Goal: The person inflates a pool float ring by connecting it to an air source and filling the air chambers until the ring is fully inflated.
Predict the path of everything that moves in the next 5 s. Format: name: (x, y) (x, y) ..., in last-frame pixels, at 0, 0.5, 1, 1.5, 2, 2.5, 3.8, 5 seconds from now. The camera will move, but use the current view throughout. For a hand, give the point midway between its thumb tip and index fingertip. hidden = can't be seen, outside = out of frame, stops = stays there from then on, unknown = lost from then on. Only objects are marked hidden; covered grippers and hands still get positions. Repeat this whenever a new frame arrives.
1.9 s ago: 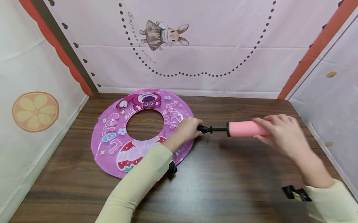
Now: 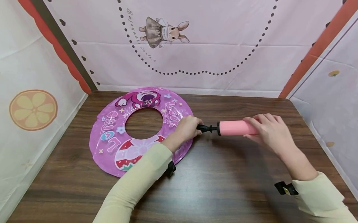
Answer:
pink hand air pump: (232, 128) (258, 127) (225, 128) (248, 128) (231, 129) (229, 129) stops
right hand: (242, 127) (276, 127) (234, 128) (268, 129) (241, 128) (239, 128) (240, 127) (237, 128)

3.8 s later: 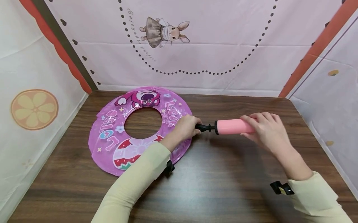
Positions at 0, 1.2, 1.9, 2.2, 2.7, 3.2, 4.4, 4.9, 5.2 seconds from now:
pink hand air pump: (229, 127) (227, 128) (241, 130) (227, 127) (239, 128) (242, 129) (249, 128) (224, 127) (231, 127)
right hand: (239, 126) (236, 127) (258, 128) (237, 125) (255, 127) (259, 128) (265, 126) (232, 126) (241, 127)

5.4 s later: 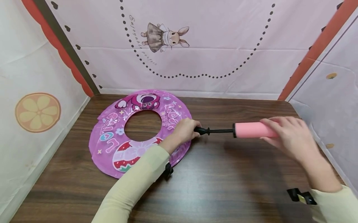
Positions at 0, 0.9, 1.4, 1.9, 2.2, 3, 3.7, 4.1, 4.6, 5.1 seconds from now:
pink hand air pump: (246, 130) (224, 130) (258, 129) (226, 129) (224, 131) (236, 132) (231, 131) (256, 130) (223, 130) (241, 131)
right hand: (262, 130) (232, 129) (273, 130) (234, 128) (232, 130) (251, 130) (244, 129) (272, 130) (232, 130) (259, 131)

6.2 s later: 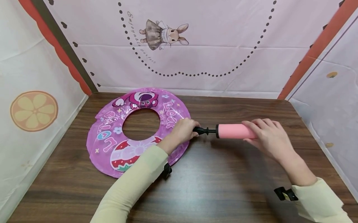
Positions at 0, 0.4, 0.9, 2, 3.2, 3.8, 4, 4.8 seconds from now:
pink hand air pump: (230, 131) (255, 130) (222, 129) (225, 129) (229, 130) (230, 131) (245, 131) (222, 130)
right hand: (242, 131) (271, 131) (231, 128) (235, 129) (239, 129) (240, 131) (263, 132) (230, 131)

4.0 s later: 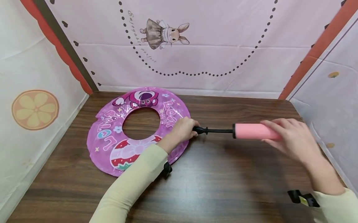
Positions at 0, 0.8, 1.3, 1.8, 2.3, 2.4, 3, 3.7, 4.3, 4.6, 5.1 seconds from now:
pink hand air pump: (246, 131) (222, 129) (245, 130) (229, 130) (225, 130) (227, 130) (233, 131) (232, 131) (233, 131) (223, 129) (239, 131)
right hand: (263, 132) (230, 130) (263, 131) (240, 129) (233, 130) (237, 131) (247, 131) (244, 131) (248, 130) (232, 129) (255, 132)

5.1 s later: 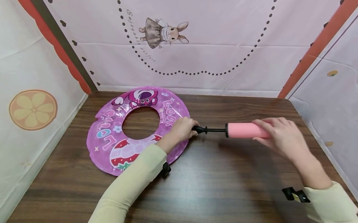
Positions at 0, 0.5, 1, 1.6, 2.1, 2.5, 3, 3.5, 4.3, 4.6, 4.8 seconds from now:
pink hand air pump: (238, 130) (232, 129) (224, 130) (254, 130) (222, 128) (234, 129) (236, 131) (221, 129) (235, 129) (223, 129) (223, 129)
right hand: (255, 131) (244, 128) (232, 130) (269, 131) (229, 129) (249, 129) (251, 132) (229, 129) (249, 129) (231, 129) (230, 129)

